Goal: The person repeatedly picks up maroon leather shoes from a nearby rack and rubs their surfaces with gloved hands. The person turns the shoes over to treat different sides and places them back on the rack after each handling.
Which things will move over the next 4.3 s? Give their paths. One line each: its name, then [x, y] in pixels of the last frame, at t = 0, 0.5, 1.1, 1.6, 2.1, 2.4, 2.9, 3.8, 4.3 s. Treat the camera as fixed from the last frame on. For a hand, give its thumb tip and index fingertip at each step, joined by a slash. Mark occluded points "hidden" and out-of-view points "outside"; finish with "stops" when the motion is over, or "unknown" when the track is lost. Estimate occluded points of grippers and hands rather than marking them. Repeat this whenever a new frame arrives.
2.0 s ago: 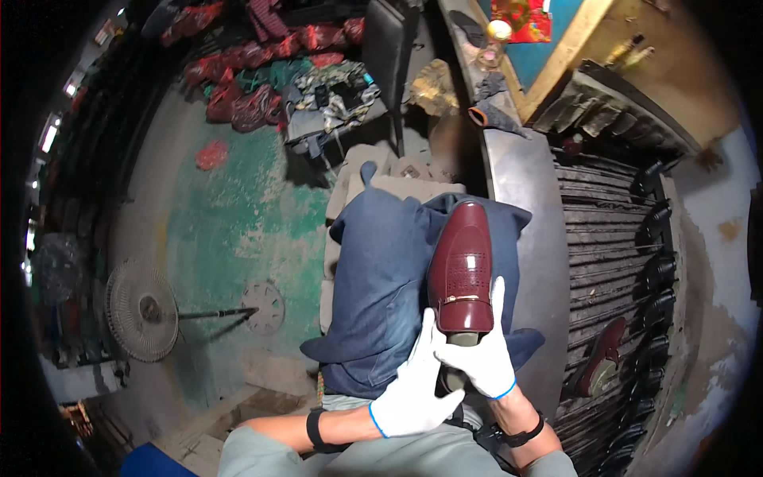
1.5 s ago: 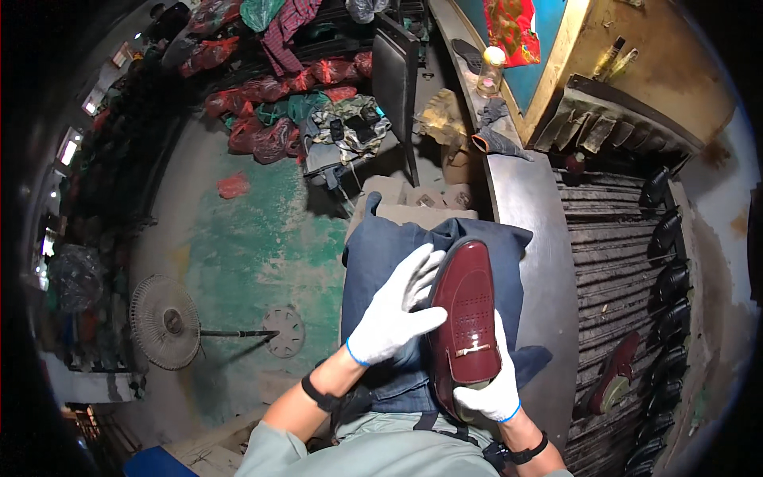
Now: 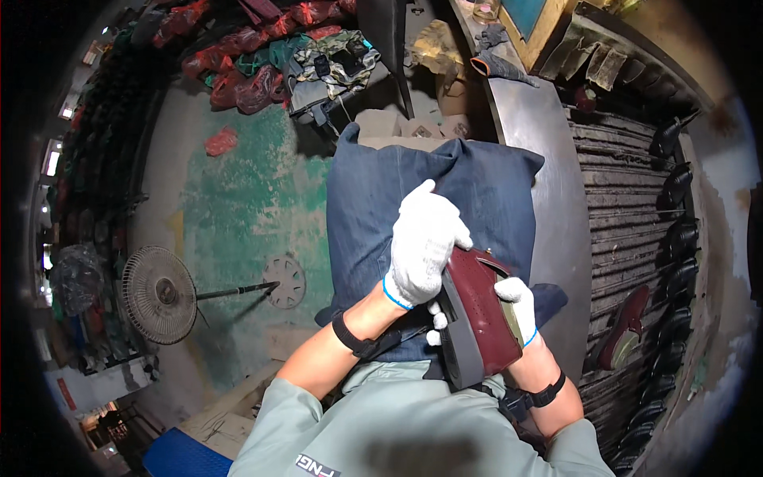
maroon leather loafer: [479, 308] [469, 263] [528, 234] [571, 226] [623, 249] hidden hidden hidden [614, 346]
left hand: [455, 236]/[462, 241] [443, 223]/[450, 203] [439, 241]/[471, 234] [494, 294]/[495, 245] [404, 208]/[409, 200] [429, 233]/[425, 226] [324, 280]/[321, 269] [311, 332]/[311, 336] [311, 358]/[303, 335]
right hand: [504, 285]/[441, 280] [489, 270]/[469, 247] [495, 250]/[495, 232] [568, 239]/[567, 233] [629, 246]/[648, 247] [563, 165]/[587, 146] [496, 270]/[503, 250] [529, 339]/[533, 331] [490, 270]/[523, 243]

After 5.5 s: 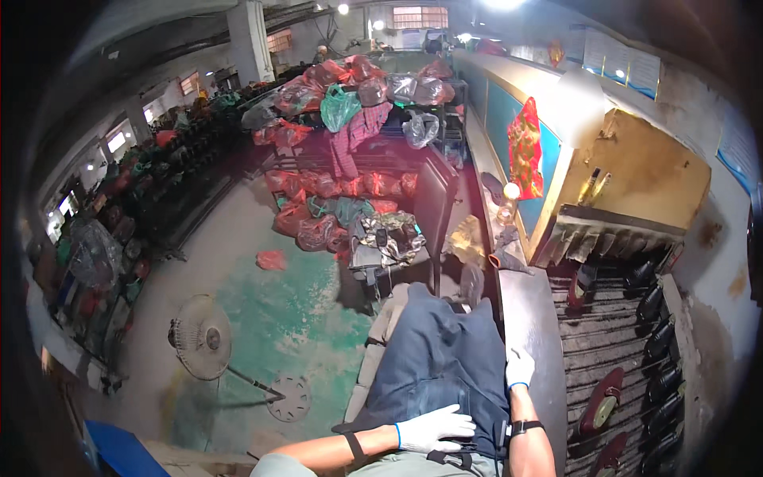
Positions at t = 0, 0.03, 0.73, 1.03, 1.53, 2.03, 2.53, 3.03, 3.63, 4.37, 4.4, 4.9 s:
maroon leather loafer: [578, 290] [578, 290] [578, 290] [578, 290] [578, 290] [578, 290] [594, 299] [562, 296] [474, 332] [470, 328] stops
black rubber shoe sole: hidden hidden [584, 271] [584, 271] [588, 270] [466, 317] [457, 317] [466, 305] [452, 296] stops
left hand: [454, 449]/[470, 433] [456, 446]/[471, 430] [429, 395]/[431, 388] [424, 386]/[427, 382] [449, 352]/[456, 352] [455, 328]/[462, 331] [443, 310]/[449, 310] [449, 285]/[466, 283] [447, 288]/[464, 282] [448, 290]/[467, 282] [448, 291]/[466, 282] [453, 298]/[463, 283]
right hand: [512, 353]/[513, 349] [514, 354]/[514, 349] [511, 356]/[513, 350] [553, 324]/[578, 310] [577, 290]/[588, 283] [547, 328]/[568, 315] [580, 306]/[588, 303] [580, 342]/[556, 328] [465, 398]/[498, 350] [460, 400]/[491, 356] stops

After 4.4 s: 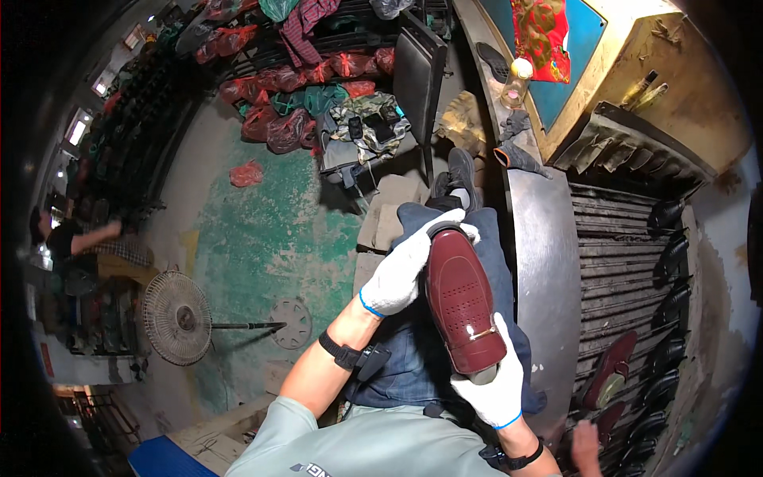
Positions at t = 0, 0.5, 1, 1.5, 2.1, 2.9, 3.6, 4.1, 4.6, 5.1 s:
maroon leather loafer: [464, 303] [457, 298] [447, 292] [445, 291] [448, 267] [448, 307] [488, 316] [468, 335] [446, 355] [446, 346]
black rubber shoe sole: [429, 286] [423, 283] [412, 278] [448, 302] [482, 325] [486, 328] [517, 327] [498, 343] [472, 356] [466, 342]
left hand: [430, 240]/[462, 216] [438, 260]/[456, 218] [445, 263]/[436, 215] [446, 258]/[438, 226] [384, 252]/[405, 244] [431, 281]/[446, 271] [468, 295]/[479, 284] [456, 337]/[463, 322] [446, 350]/[453, 341] [450, 349]/[450, 337]
right hand: [450, 379]/[494, 320] [447, 375]/[488, 316] [438, 365]/[480, 308] [440, 362]/[479, 305] [500, 346]/[469, 324] [514, 324]/[498, 283] [522, 322]/[513, 290] [505, 357]/[499, 307] [486, 366]/[480, 345] [478, 367]/[479, 342]

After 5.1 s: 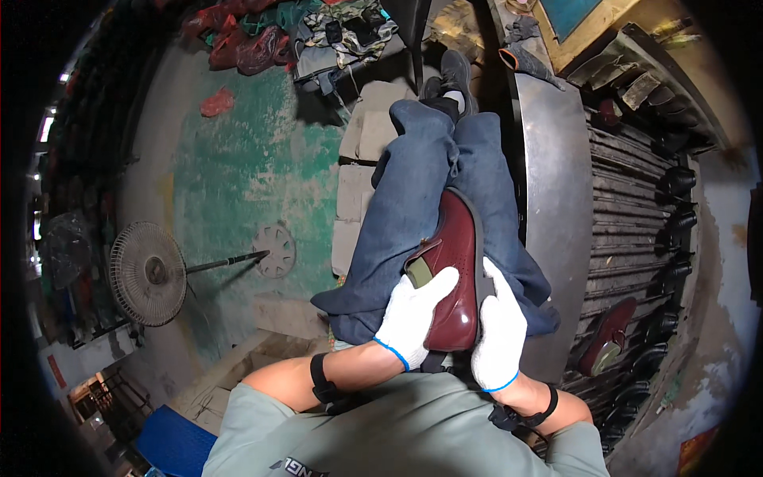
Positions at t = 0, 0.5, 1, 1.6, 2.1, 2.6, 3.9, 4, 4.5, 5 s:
maroon leather loafer: [448, 272] [443, 273] [432, 263] [479, 214] [450, 243] [496, 242] [486, 262] [486, 261] [472, 249] [479, 177]
black rubber shoe sole: [479, 270] [475, 280] [460, 270] [449, 224] [436, 175] [466, 246] [461, 282] [459, 281] [443, 299] [446, 175]
left hand: [452, 274]/[450, 259] [438, 301]/[424, 266] [433, 296]/[411, 256] [445, 257]/[424, 174] [459, 218]/[456, 161] [448, 157]/[466, 137] [464, 197]/[476, 207] [466, 194]/[476, 200] [454, 219]/[425, 182] [432, 217]/[465, 212]
right hand: [487, 298]/[486, 266] [535, 235]/[495, 210] [485, 202]/[464, 181] [446, 288]/[512, 217] [431, 299]/[469, 231] [521, 265]/[469, 236] [499, 250]/[459, 239] [497, 246]/[459, 237] [485, 239]/[460, 232] [457, 263]/[512, 194]

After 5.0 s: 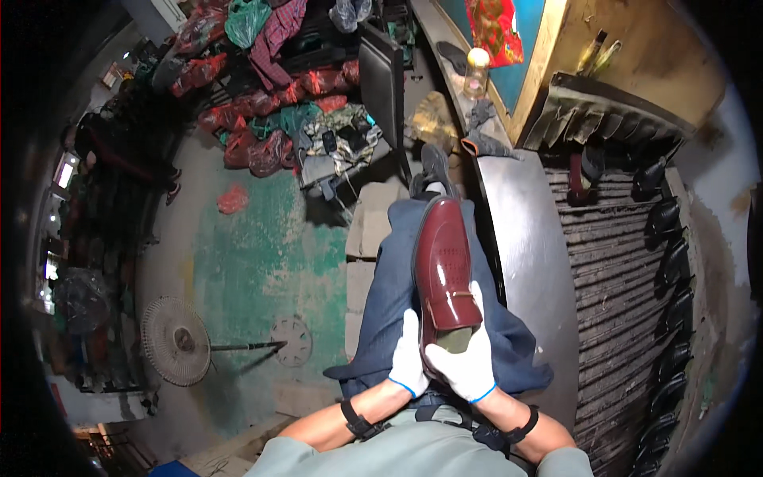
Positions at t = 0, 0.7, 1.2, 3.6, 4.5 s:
maroon leather loafer: [446, 274] [446, 295] [601, 279] hidden [626, 342]
black rubber shoe sole: [593, 162] [593, 162] [593, 162] hidden [395, 309]
left hand: [412, 311]/[443, 303] [444, 263]/[438, 222] [410, 279]/[415, 263] [377, 307]/[395, 297] [393, 314]/[421, 293]
right hand: [427, 348]/[474, 284] [436, 361]/[472, 303] [594, 287]/[601, 280] [582, 184]/[586, 175] [532, 324]/[547, 307]

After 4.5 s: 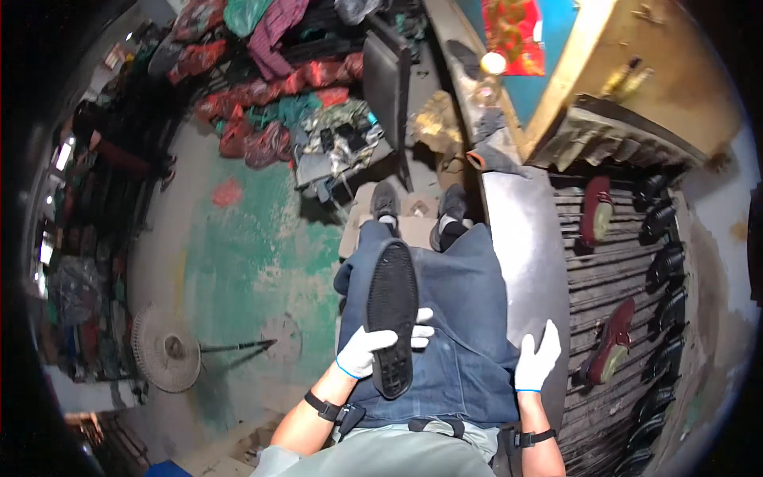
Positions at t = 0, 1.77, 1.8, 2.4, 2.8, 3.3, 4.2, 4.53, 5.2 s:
maroon leather loafer: [596, 212] [596, 212] [596, 212] [596, 212] [596, 212] [596, 212] [598, 316] [558, 308] [458, 328]
black rubber shoe sole: [392, 317] [451, 318] [450, 315] [401, 312] [389, 307] [391, 304] [421, 305] [431, 278] [426, 272]
left hand: [396, 333]/[423, 310] [405, 332]/[426, 320] [409, 328]/[431, 319] [376, 327]/[407, 317] [367, 326]/[398, 314] [381, 320]/[405, 291] [424, 254]/[446, 221] [415, 220]/[458, 198] [427, 253]/[467, 228]
right hand: [529, 341]/[545, 325] [511, 374]/[524, 356] [512, 374]/[525, 357] [505, 380]/[530, 367] [507, 390]/[531, 374] [572, 314]/[600, 305] [596, 349]/[576, 305] [533, 370]/[537, 319] [438, 394]/[493, 334]

